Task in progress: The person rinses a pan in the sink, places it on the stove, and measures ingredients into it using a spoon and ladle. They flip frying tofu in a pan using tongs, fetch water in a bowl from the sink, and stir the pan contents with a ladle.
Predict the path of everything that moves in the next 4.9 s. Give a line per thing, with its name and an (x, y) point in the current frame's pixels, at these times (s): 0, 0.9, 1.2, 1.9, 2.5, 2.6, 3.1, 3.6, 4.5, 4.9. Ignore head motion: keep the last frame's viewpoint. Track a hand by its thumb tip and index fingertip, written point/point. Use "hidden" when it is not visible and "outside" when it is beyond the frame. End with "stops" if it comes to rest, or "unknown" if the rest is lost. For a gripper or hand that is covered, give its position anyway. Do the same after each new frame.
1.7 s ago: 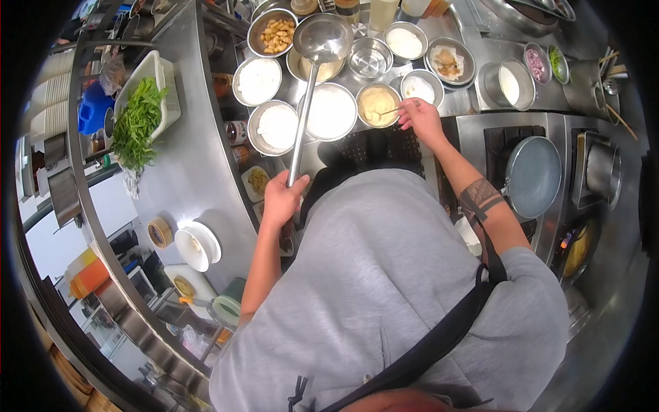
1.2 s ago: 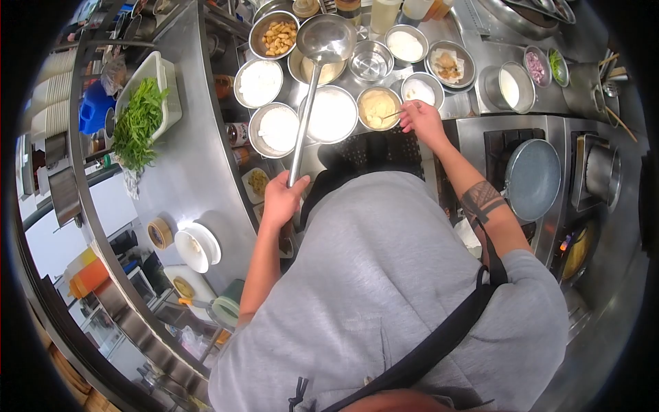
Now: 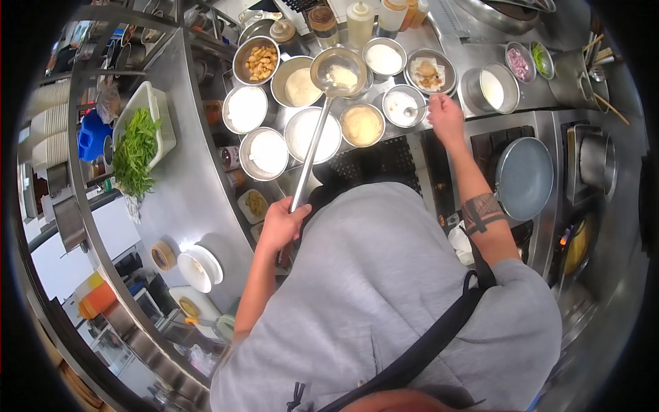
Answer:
long steel ladle: (323, 118) (331, 122) (332, 123) (331, 127) (331, 128) (333, 127) (340, 127) (323, 127) (331, 162) (395, 238)
squeeze bottle of amber liquid: (410, 14) (410, 14) (410, 14) (410, 14) (410, 14) (410, 14) (410, 14) (410, 14) (480, 36) (529, 360)
left hand: (309, 207)/(302, 216) (316, 209)/(309, 218) (314, 209)/(306, 218) (311, 211)/(303, 221) (311, 211)/(303, 220) (311, 210)/(303, 219) (317, 209)/(310, 218) (309, 219)/(303, 228) (313, 250)/(311, 254) (345, 287)/(340, 288)
right hand: (432, 98)/(430, 100) (451, 109)/(443, 112) (453, 111)/(444, 113) (433, 108)/(426, 109) (453, 109)/(443, 111) (457, 100)/(446, 101) (456, 94)/(450, 96) (427, 52)/(444, 41) (477, 37)/(495, 20) (527, 338)/(545, 331)

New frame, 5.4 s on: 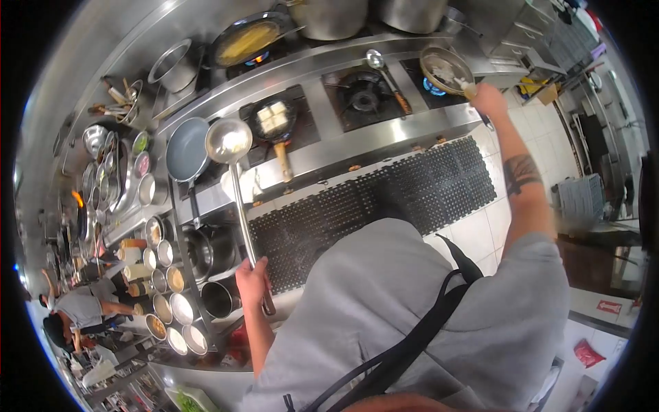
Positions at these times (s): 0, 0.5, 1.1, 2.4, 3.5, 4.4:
long steel ladle: (237, 187) (403, 102) (408, 99) (196, 318) (177, 220) (489, 80)
squeeze bottle of amber liquid: (471, 92) (504, 61) (522, 68) (125, 238) (130, 245) (130, 245)
left hand: (264, 259)/(265, 267) (408, 173)/(407, 181) (411, 170)/(410, 178) (247, 351)/(253, 353) (224, 278)/(222, 269) (445, 153)/(440, 153)
right hand: (473, 101)/(479, 93) (505, 62)/(505, 61) (523, 73)/(523, 70) (129, 239)/(122, 230) (219, 251)/(225, 251) (501, 112)/(500, 109)

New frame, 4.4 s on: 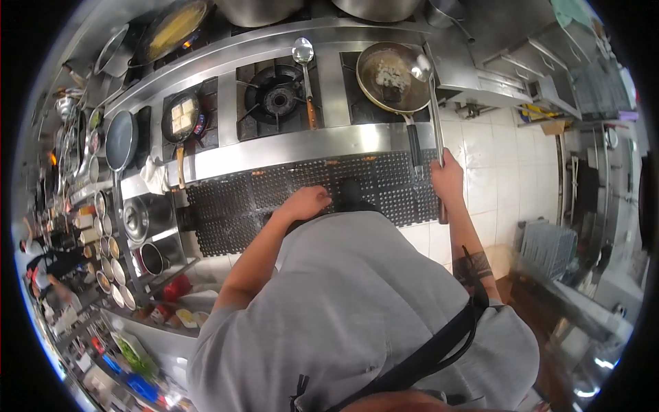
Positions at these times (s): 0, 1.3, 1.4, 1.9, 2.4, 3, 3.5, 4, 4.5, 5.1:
long steel ladle: (435, 113) (387, 85) (359, 74) stops
metal tongs: hidden hidden hidden hidden hidden hidden hidden hidden (157, 254) (176, 216)
left hand: (327, 199)/(325, 195) (208, 296)/(211, 295) (208, 298)/(211, 297) (183, 297)/(187, 296) (161, 296)/(165, 294) (179, 349)/(182, 347) outside unknown
right hand: (436, 162)/(440, 155) (373, 126)/(381, 124) (356, 107)/(365, 109) (90, 211)/(87, 206) (106, 197)/(106, 193) (86, 219)/(84, 221) (114, 296)/(109, 296) unknown

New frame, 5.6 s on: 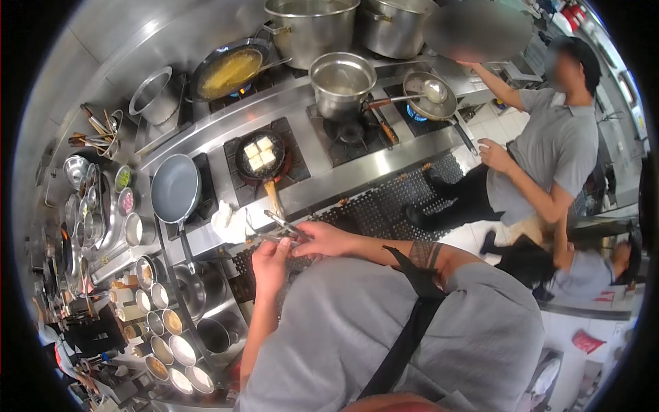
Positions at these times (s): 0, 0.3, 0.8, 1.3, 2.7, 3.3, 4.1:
metal tongs: (278, 231) (287, 240) (281, 163) (277, 154) (275, 146) (275, 146) (274, 152)
left hand: (287, 240)/(289, 243) (276, 289)/(274, 285) (260, 325)/(261, 329) (262, 311)/(266, 315) (265, 323)/(269, 326) stops
right hand: (295, 253)/(292, 240) (290, 254)/(293, 234) (294, 169)/(294, 155) (285, 164)/(294, 157) (287, 146)/(284, 139) (289, 147)/(284, 136) (286, 152)/(282, 142)

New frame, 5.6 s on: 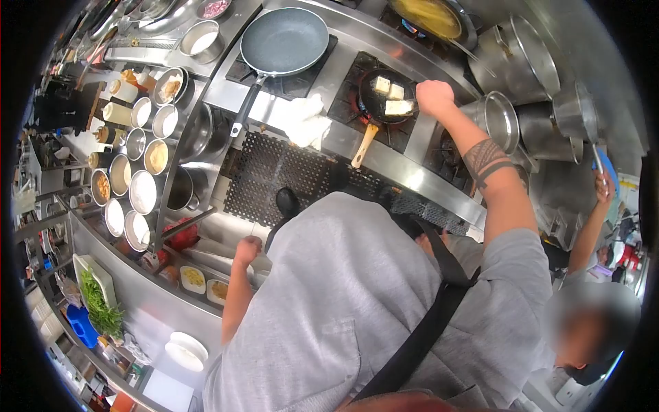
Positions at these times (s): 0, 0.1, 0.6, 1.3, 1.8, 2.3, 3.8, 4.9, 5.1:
metal tongs: (416, 102) (413, 101) (421, 104) (418, 99) (382, 99) (376, 91) (414, 91) (409, 86) (402, 86)
joined pair of tofu pieces: (398, 107) (399, 108) (399, 108) (405, 104) (387, 105) (378, 105) (383, 102) stops
left hand: (258, 242)/(261, 244) (258, 244)/(261, 246) (257, 256)/(260, 257) (261, 249)/(263, 251) (260, 259)/(263, 259) (270, 277)/(273, 273) (260, 255)/(263, 253) (264, 264)/(266, 260) (256, 261)/(259, 258)
right hand: (428, 101)/(426, 99) (426, 98)/(423, 96) (438, 111)/(439, 100) (430, 99)/(427, 91) (383, 89)/(383, 85) (384, 84)/(381, 73) (430, 88)/(428, 88) (428, 85)/(432, 77) (416, 95)/(420, 84)

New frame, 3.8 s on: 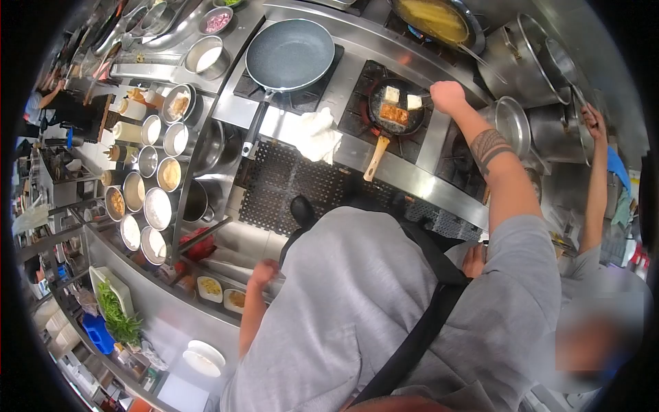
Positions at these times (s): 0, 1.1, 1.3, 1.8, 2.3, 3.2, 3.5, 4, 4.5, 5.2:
metal tongs: (424, 101) (418, 97) (412, 97) (406, 96) (405, 95) (408, 94) (408, 94) (384, 89) (397, 88) (416, 89)
left hand: (275, 267)/(278, 265) (280, 275)/(282, 271) (272, 273)/(275, 270) (276, 276)/(279, 274) stops
right hand: (440, 98)/(438, 97) (438, 96)/(441, 87) (425, 106)/(429, 94) (419, 103)/(421, 93) (417, 101)/(419, 92) (420, 102)/(424, 94) (418, 99)/(421, 92) (396, 80)/(393, 74) (412, 95)/(415, 85) (428, 96)/(436, 86)

